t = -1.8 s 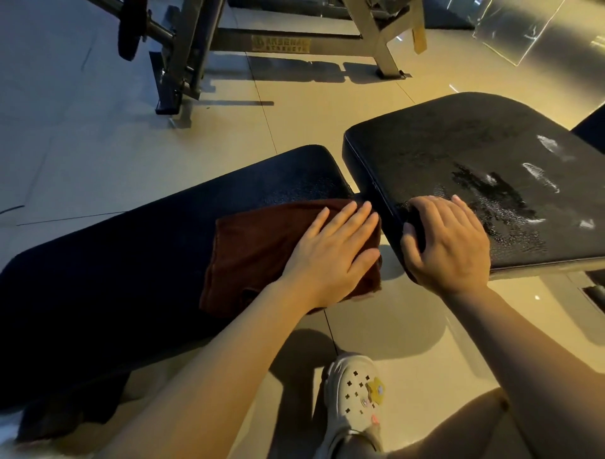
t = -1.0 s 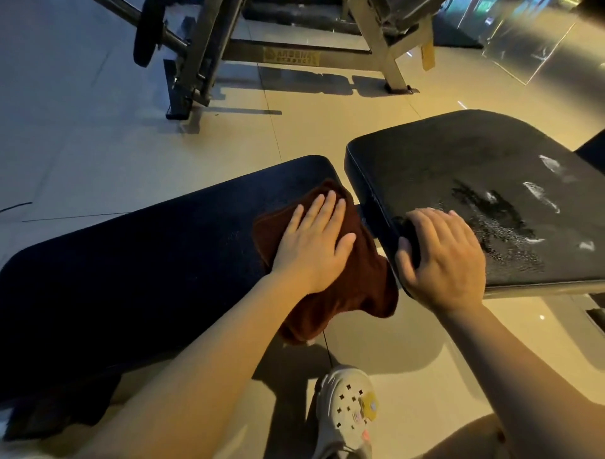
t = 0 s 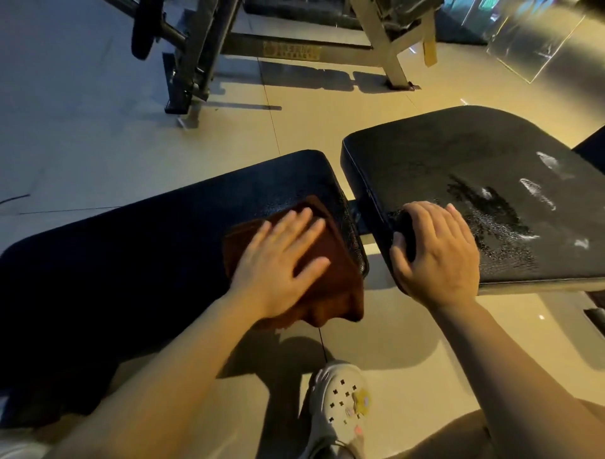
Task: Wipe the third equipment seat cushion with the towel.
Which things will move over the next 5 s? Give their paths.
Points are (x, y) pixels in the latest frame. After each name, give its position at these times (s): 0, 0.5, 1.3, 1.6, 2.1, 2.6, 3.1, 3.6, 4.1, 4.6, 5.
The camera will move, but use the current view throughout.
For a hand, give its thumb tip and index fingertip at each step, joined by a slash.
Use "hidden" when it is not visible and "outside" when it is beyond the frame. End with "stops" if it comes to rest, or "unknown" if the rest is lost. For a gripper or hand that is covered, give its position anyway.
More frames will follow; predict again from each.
dark red-brown towel: (301, 265) (243, 289) (229, 258) (320, 266) (209, 296) (206, 305) (302, 269) (323, 270) (312, 303) (423, 275) (560, 262)
left hand: (324, 254)/(317, 212) (280, 263)/(267, 222) (260, 235)/(241, 187) (368, 257)/(340, 200) (221, 258)/(192, 221) (207, 287)/(198, 252) (338, 266)/(337, 222) (360, 254)/(360, 222) (322, 286)/(312, 247) (397, 260)/(378, 235) (521, 209)/(514, 154)
right hand: (398, 233)/(407, 208) (395, 234)/(404, 214) (392, 235)/(402, 215) (392, 235)/(402, 214) (395, 234)/(403, 216) (392, 234)/(403, 214) (394, 234)/(402, 216) (398, 245)/(399, 221) (352, 307)/(349, 298) (480, 284)/(475, 272) outside

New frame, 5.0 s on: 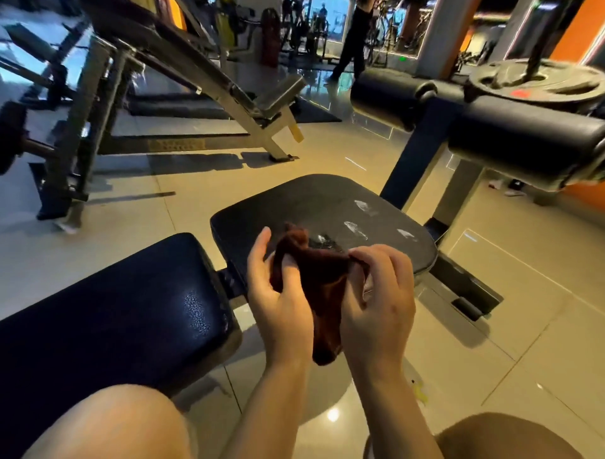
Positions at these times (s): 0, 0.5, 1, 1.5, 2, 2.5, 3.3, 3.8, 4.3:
dark red-brown towel: (320, 284) (341, 322) (299, 283) (359, 258) (289, 290) (336, 270) (378, 244) (319, 287) (353, 246)
left hand: (289, 255)/(268, 223) (325, 296)/(316, 287) (241, 254)/(231, 235) (260, 258)/(263, 232) (249, 252)/(256, 231) (282, 252)/(276, 230) (282, 236)/(280, 218) (280, 235)/(272, 217) (255, 233)/(257, 219)
right hand: (353, 261)/(350, 249) (397, 253)/(386, 246) (265, 264)/(281, 242) (343, 227)/(355, 210) (244, 291)/(244, 264) (326, 234)/(335, 216) (372, 220)/(384, 206) (312, 257)/(327, 232) (345, 210)/(363, 199)

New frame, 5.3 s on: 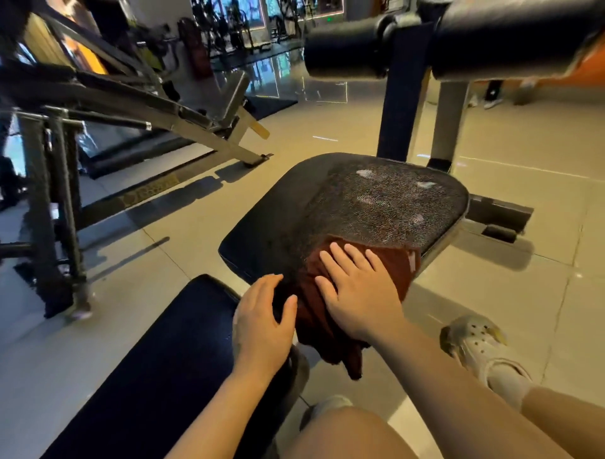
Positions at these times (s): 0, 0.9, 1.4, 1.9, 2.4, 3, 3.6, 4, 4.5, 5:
dark red-brown towel: (345, 298) (345, 327) (361, 325) (392, 309) (401, 289) (370, 338) (392, 326) (400, 314) (376, 324) (429, 274)
left hand: (293, 294)/(283, 273) (295, 294)/(300, 270) (298, 293)/(302, 277) (295, 298)/(303, 277) (300, 297)/(302, 279) (302, 295)/(301, 279) (304, 295)/(301, 279) (305, 297)/(302, 279) (304, 297)/(303, 279) (314, 302)/(304, 280)
right hand: (318, 272)/(320, 246) (321, 338)/(372, 329) (345, 312)/(388, 302) (390, 274)/(419, 269) (391, 273)/(421, 266) (346, 333)/(375, 312) (367, 308)/(396, 294) (385, 294)/(405, 278) (361, 332)/(374, 309) (423, 256)/(435, 247)

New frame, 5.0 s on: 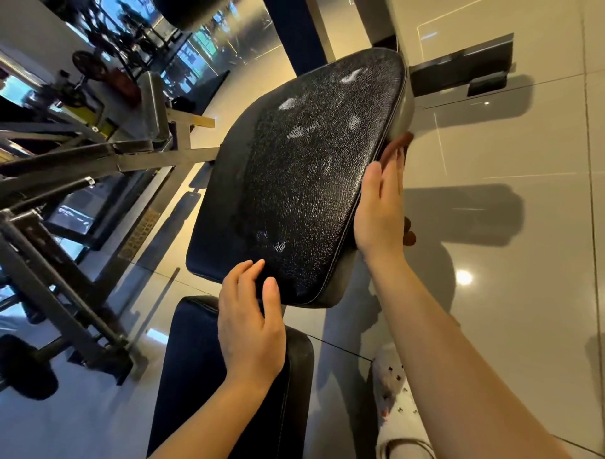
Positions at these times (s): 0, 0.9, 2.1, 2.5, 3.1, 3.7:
dark red-brown towel: (395, 180) (411, 176) (430, 139) (429, 85) (417, 130) (416, 142)
left hand: (271, 282)/(264, 259) (356, 205)/(349, 164) (362, 202)/(354, 156) (353, 198)/(352, 147) (345, 197)/(349, 167) (343, 201)/(347, 171)
right hand: (375, 164)/(392, 145) (373, 183)/(390, 148) (388, 129)/(402, 102) (401, 64)/(406, 40) (393, 107)/(405, 89) (384, 116)/(404, 99)

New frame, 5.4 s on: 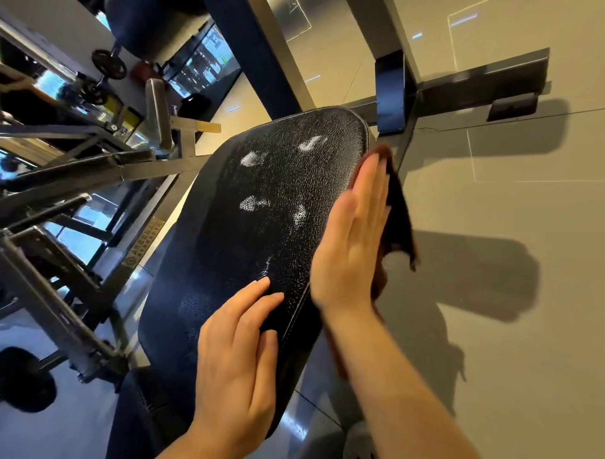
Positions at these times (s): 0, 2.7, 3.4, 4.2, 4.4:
dark red-brown towel: (388, 222) outside outside outside outside
left hand: (270, 325)/(280, 286) outside/(176, 375) unknown
right hand: (352, 191)/(378, 155) outside/(167, 390) outside outside outside

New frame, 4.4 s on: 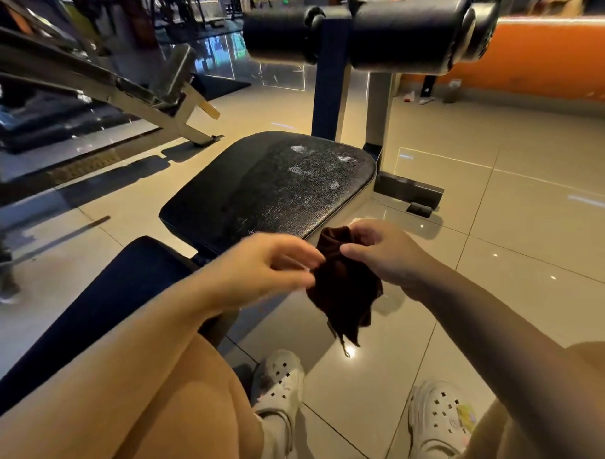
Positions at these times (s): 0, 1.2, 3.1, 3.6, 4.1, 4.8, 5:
dark red-brown towel: (343, 279) (298, 247) (344, 208) (338, 205) (369, 191) (374, 179) (377, 181)
left hand: (315, 282)/(331, 251) (289, 220)/(277, 215) (298, 219)/(307, 198) (308, 219)/(315, 198) (306, 221)/(312, 205) stops
right hand: (338, 247)/(332, 245) (320, 219)/(320, 201) (352, 208)/(363, 209) (339, 209)/(361, 204) (375, 189)/(388, 189) (381, 164)/(369, 162) (386, 166)/(370, 166)

